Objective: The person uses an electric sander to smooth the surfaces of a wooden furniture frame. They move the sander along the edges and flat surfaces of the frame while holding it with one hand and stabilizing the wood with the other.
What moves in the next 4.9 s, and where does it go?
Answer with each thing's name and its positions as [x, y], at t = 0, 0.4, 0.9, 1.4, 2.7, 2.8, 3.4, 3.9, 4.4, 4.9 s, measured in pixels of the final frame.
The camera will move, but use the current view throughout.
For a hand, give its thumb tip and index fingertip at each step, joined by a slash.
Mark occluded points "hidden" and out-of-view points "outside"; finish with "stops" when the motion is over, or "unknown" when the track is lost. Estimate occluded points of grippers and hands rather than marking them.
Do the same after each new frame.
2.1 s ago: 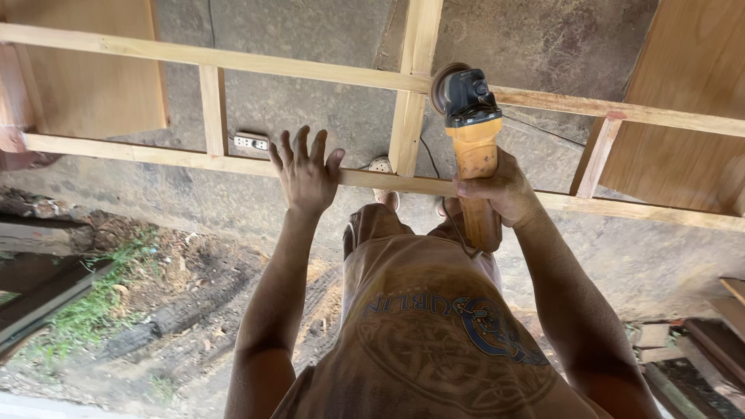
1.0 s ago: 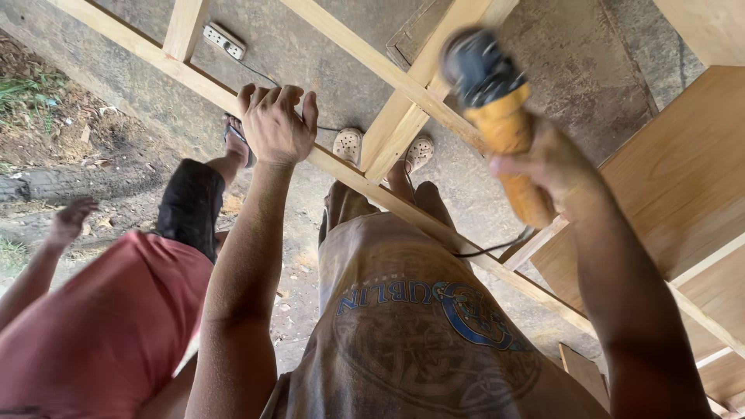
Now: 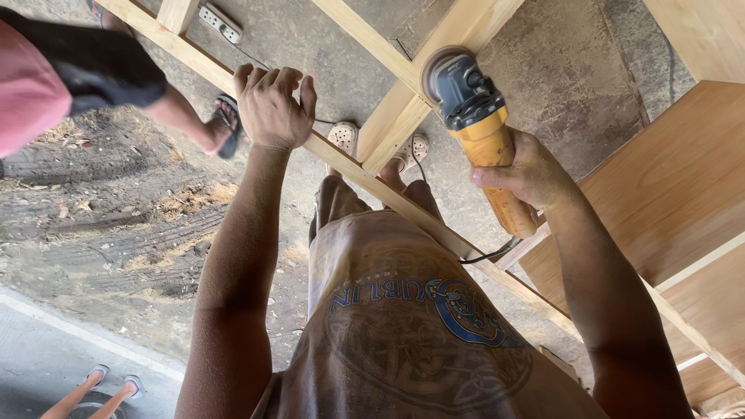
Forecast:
orange and black electric disc sander: [483, 137] [491, 139] [552, 78] [503, 113] [516, 115] [507, 151] [467, 172] [532, 223] [493, 194] [451, 142]
left hand: [305, 72]/[298, 86] [307, 74]/[301, 83] [301, 80]/[295, 89] [296, 74]/[292, 82] [300, 69]/[294, 75] [304, 66]/[297, 70] [315, 41]/[300, 49] [302, 25]/[291, 41] [295, 16]/[282, 37] [307, 24]/[290, 32]
right hand: [473, 177]/[473, 150] [478, 179]/[479, 158] [525, 111]/[533, 90] [490, 154]/[492, 123] [497, 156]/[497, 129] [487, 189]/[487, 157] [443, 188]/[445, 175] [509, 226]/[512, 215] [473, 204]/[475, 182] [430, 152]/[432, 141]

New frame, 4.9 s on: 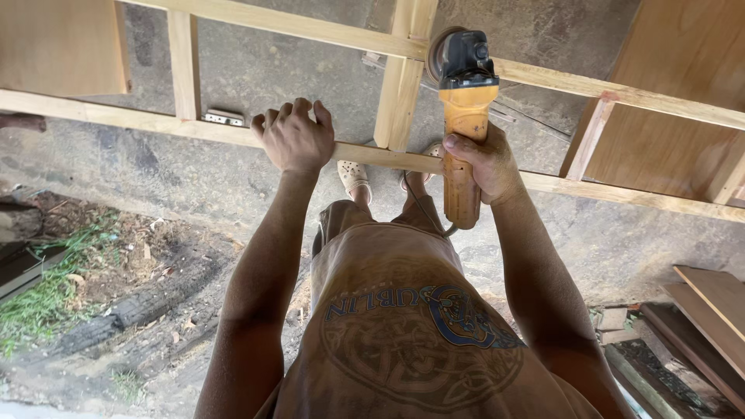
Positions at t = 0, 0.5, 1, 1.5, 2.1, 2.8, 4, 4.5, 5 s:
orange and black electric disc sander: [466, 120] [525, 138] [612, 152] [526, 135] [448, 129] [555, 143] [484, 125] [487, 126] [621, 155]
left hand: [315, 102]/[309, 114] [314, 101]/[311, 118] [314, 101]/[311, 117] [310, 102]/[309, 119] [315, 103]/[310, 117] [307, 100]/[307, 114] [292, 94]/[295, 112] [316, 95]/[316, 110] [315, 87]/[300, 81]
right hand: [450, 138]/[450, 128] [508, 149]/[504, 146] [598, 155]/[591, 148] [505, 154]/[503, 141] [432, 155]/[434, 142] [537, 153]/[534, 145] [465, 146]/[464, 131] [469, 143]/[470, 132] [610, 160]/[601, 152]

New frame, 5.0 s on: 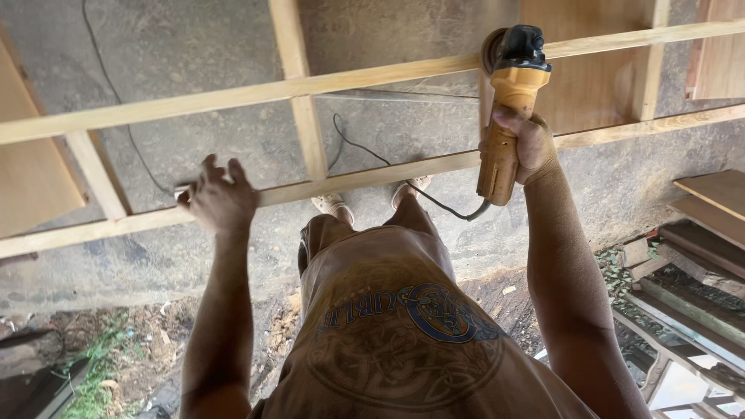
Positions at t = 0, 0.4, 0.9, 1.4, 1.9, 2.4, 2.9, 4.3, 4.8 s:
orange and black electric disc sander: [511, 106] [563, 92] [560, 67] [582, 55] [535, 71] [427, 100] [409, 107] [601, 51] [523, 64]
left hand: [226, 157]/[214, 156] [328, 106]/[291, 66] [317, 63]/[298, 47] [320, 59]/[298, 41] [341, 70]/[322, 49] [271, 72]/[252, 72] [278, 71]/[263, 59] [328, 49]/[298, 25] [306, 50]/[276, 34]
right hand: [501, 115]/[497, 109] [551, 94]/[545, 90] [546, 82]/[541, 71] [570, 70]/[560, 63] [528, 82]/[520, 71] [418, 112]/[415, 111] [402, 125]/[398, 118] [596, 52]/[583, 59] [517, 73]/[505, 69]

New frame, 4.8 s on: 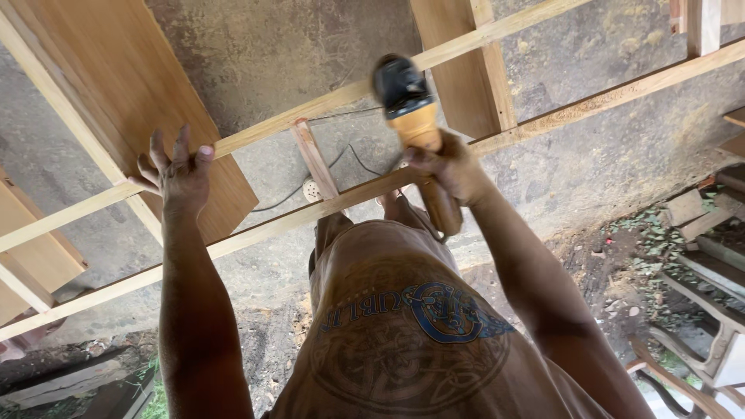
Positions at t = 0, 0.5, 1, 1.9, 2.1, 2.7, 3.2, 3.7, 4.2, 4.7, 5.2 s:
orange and black electric disc sander: [419, 136] [509, 99] [448, 124] [378, 143] [354, 146] [394, 130] [398, 139] [279, 185] [451, 130] [402, 188] [375, 187]
left hand: [214, 144]/[190, 127] [213, 148]/[190, 132] [216, 148]/[168, 120] [247, 138]/[201, 107] [255, 135]/[186, 99] [190, 144]/[157, 130] [152, 173]/[89, 166] [177, 199]/[127, 178] [191, 201]/[140, 176] [208, 219]/[168, 197] [221, 193]/[180, 178]
right hand: [408, 153]/[408, 137] [494, 109]/[497, 104] [436, 141]/[439, 127] [365, 154]/[369, 143] [341, 164]/[344, 150] [379, 148]/[385, 133] [387, 154]/[395, 153] [277, 212]/[283, 195] [437, 140]/[441, 128] [402, 221]/[401, 202] [379, 219]/[373, 190]

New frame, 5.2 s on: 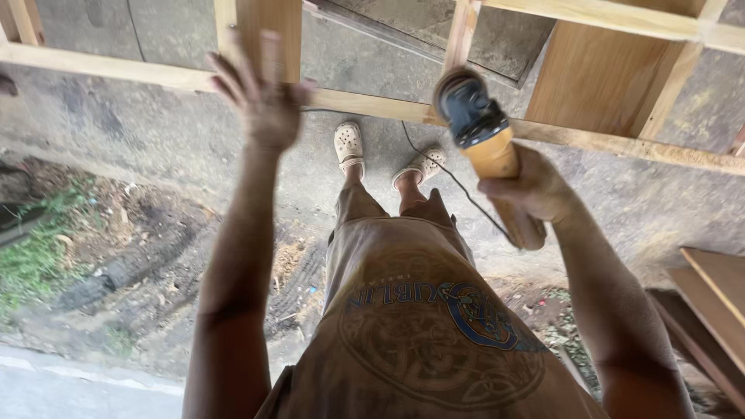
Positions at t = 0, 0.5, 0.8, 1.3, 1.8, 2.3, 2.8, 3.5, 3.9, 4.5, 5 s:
orange and black electric disc sander: [491, 156] [490, 130] [489, 133] [490, 113] [475, 128] [487, 93] [505, 45] [485, 118] [476, 184] [442, 116] [471, 76]
left hand: [307, 73]/[272, 30] [339, 112]/[297, 58] [343, 113]/[294, 52] [338, 121]/[294, 67] [332, 123]/[292, 70] [330, 123]/[292, 72] [331, 122]/[291, 70] [315, 143]/[275, 88] [313, 122]/[277, 59] [264, 21]/outside [262, 16]/outside
right hand: [482, 188]/[480, 157] [475, 160]/[477, 134] [481, 166]/[483, 145] [479, 147]/[482, 123] [464, 164]/[462, 132] [481, 131]/[479, 102] [483, 77]/[487, 58] [473, 145]/[468, 118] [481, 173]/[477, 133] [419, 137]/[423, 121] [445, 81]/[447, 85]

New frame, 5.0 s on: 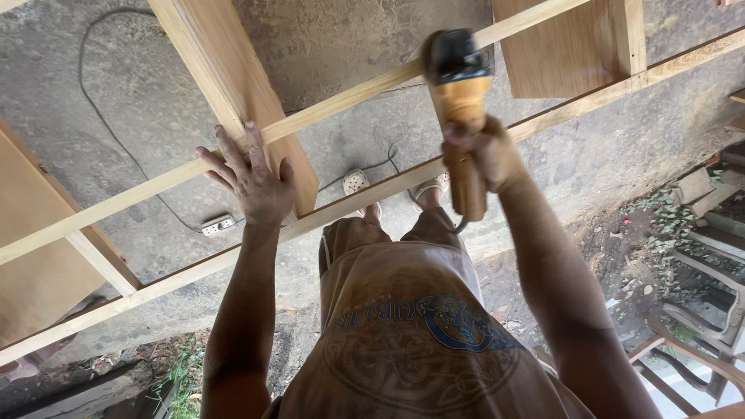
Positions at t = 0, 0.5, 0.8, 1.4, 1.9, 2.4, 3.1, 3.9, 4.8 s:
orange and black electric disc sander: [462, 114] [443, 129] [468, 152] [476, 156] [499, 193] [501, 168] [486, 188] [523, 164] [475, 147]
left hand: [290, 163]/[250, 125] [402, 162]/[393, 153] [458, 161]/[465, 182] [466, 160]/[476, 180] [494, 202]/[496, 218] [493, 175]/[492, 197] [453, 211]/[451, 207] [387, 163]/[374, 152] [472, 149]/[476, 171]
right hand: [446, 133]/[448, 128] [429, 155]/[430, 136] [457, 182]/[453, 160] [469, 181]/[463, 163] [494, 220]/[485, 198] [495, 193]/[488, 173] [482, 219]/[476, 192] [506, 192]/[503, 175] [466, 174]/[463, 160]

